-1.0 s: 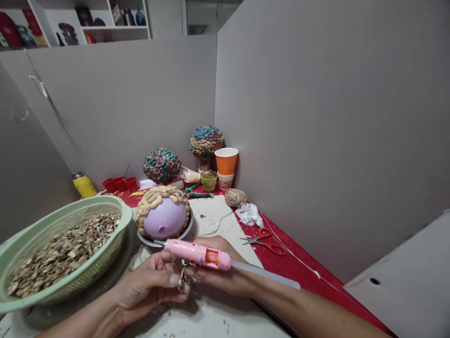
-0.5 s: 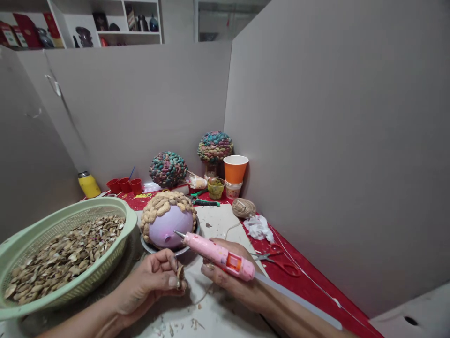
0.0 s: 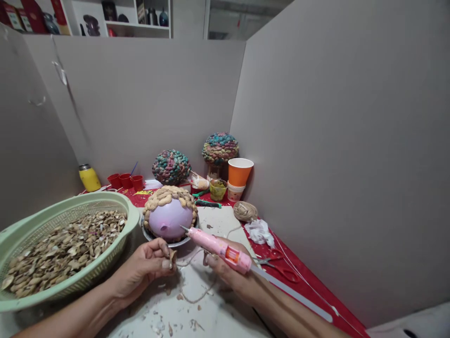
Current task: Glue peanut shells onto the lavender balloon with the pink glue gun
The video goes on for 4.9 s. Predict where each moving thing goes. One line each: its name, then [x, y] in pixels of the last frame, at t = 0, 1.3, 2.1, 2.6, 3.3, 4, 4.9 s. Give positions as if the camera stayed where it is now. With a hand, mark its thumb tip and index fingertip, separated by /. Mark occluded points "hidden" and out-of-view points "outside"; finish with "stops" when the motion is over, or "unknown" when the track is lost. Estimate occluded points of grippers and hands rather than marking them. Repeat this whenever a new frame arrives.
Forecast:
pink glue gun: hidden [218, 289] [216, 257] [201, 257] stops
peanut shell: [173, 258] [174, 258] [168, 237] stops
left hand: [173, 266]/[169, 258] [175, 264]/[172, 254] [170, 240]/[165, 236] [167, 238]/[166, 234] [169, 240]/[166, 235] stops

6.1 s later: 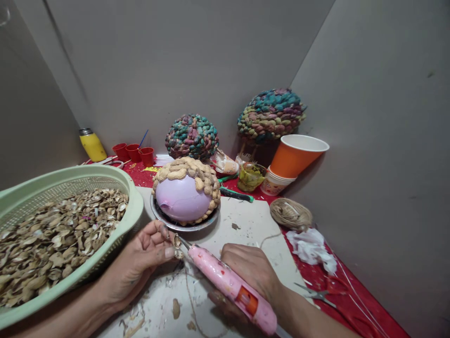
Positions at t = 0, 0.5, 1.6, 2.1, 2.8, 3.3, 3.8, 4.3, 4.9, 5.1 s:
peanut shell: [176, 246] [176, 245] [173, 240] [172, 238] [170, 235] [170, 235] [172, 238] [177, 246] stops
left hand: [179, 250]/[173, 236] [176, 248]/[169, 237] [175, 246]/[165, 233] [174, 244]/[163, 232] [172, 240]/[161, 229] [171, 238]/[161, 225] [175, 241]/[164, 231] [181, 255]/[171, 244] stops
right hand: [210, 288]/[229, 289] [211, 295]/[229, 291] [210, 293]/[230, 294] [210, 293]/[231, 292] [206, 292]/[230, 288] [206, 296]/[231, 289] [214, 292]/[232, 293] [212, 297]/[230, 293] stops

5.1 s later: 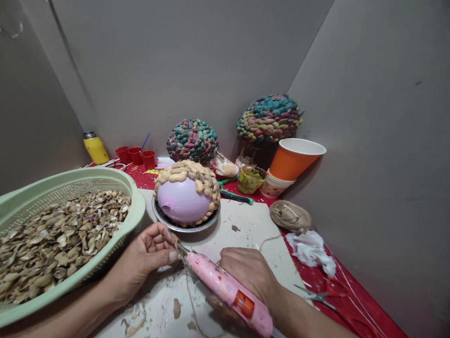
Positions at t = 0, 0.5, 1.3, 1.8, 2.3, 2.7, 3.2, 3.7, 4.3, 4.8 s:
pink glue gun: [227, 290] [227, 290] [226, 291] [226, 290] [225, 290] [224, 288] [219, 279] [214, 261] [218, 263] [227, 276]
peanut shell: [176, 246] [175, 243] [174, 240] [173, 237] [173, 236] [172, 236] [171, 240] [172, 272] [166, 266] [144, 264]
left hand: [180, 255]/[171, 243] [179, 250]/[170, 241] [177, 245]/[170, 236] [175, 243]/[166, 235] [173, 240]/[165, 233] [172, 238]/[165, 230] [170, 240]/[166, 234] [172, 275]/[161, 255] [165, 266]/[154, 253] [141, 276]/[130, 264]
right hand: [212, 296]/[232, 294] [207, 295]/[228, 293] [209, 296]/[229, 292] [210, 293]/[230, 291] [210, 293]/[229, 290] [210, 286]/[231, 288] [208, 290]/[224, 281] [217, 269]/[224, 260] [224, 276]/[228, 257] [221, 195]/[214, 175]

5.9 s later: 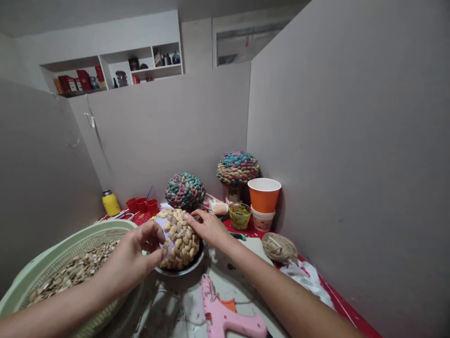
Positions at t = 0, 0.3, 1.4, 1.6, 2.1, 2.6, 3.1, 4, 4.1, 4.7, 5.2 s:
peanut shell: [165, 248] [165, 248] [170, 248] [169, 248] [170, 247] [169, 259] [168, 247] stops
left hand: [168, 252]/[165, 248] [174, 249]/[160, 244] [172, 249]/[166, 245] [172, 248]/[167, 244] [171, 249]/[167, 243] [162, 245]/[161, 236] [168, 241]/[161, 214] [168, 245]/[164, 215] [167, 247]/[163, 214] [165, 245]/[163, 214] [166, 247]/[163, 211]

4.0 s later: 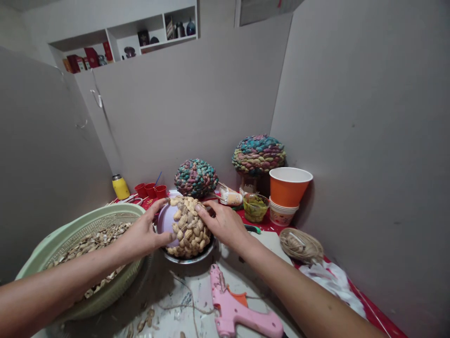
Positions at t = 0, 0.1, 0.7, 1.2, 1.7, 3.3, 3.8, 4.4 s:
left hand: [175, 233]/[171, 201] [174, 235]/[171, 201] [172, 233]/[171, 200] [173, 235]/[171, 197] [172, 223]/[166, 194] outside outside/[224, 327] [194, 315]/[200, 305]
right hand: [196, 207]/[201, 209] [197, 207]/[201, 209] [197, 206]/[200, 209] [197, 207]/[200, 209] [197, 206]/[199, 208] [204, 221]/[202, 213] [213, 227]/[212, 229] outside

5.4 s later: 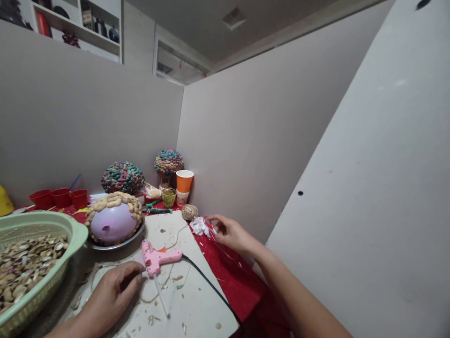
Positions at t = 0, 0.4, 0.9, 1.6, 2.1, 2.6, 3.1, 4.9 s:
pink glue gun: [155, 258] [155, 258] [152, 263] [161, 243] [170, 241] [189, 200] [192, 205] [185, 215]
red-handled scissors: [212, 233] [178, 218] [177, 221] [177, 221] [177, 221] hidden hidden hidden
left hand: [143, 276]/[146, 279] [141, 276]/[147, 278] [141, 275]/[146, 276] [152, 276]/[145, 294] [152, 306]/[162, 300] [141, 274]/[148, 263] [191, 315]/[197, 279] [180, 295]/[180, 284]
right hand: [217, 234]/[205, 223] [174, 206]/[175, 202] [170, 264]/[172, 263] [180, 259]/[180, 259] [166, 249]/[169, 246] [180, 204]/[173, 210] [182, 205]/[179, 215] [178, 216]/[174, 227]

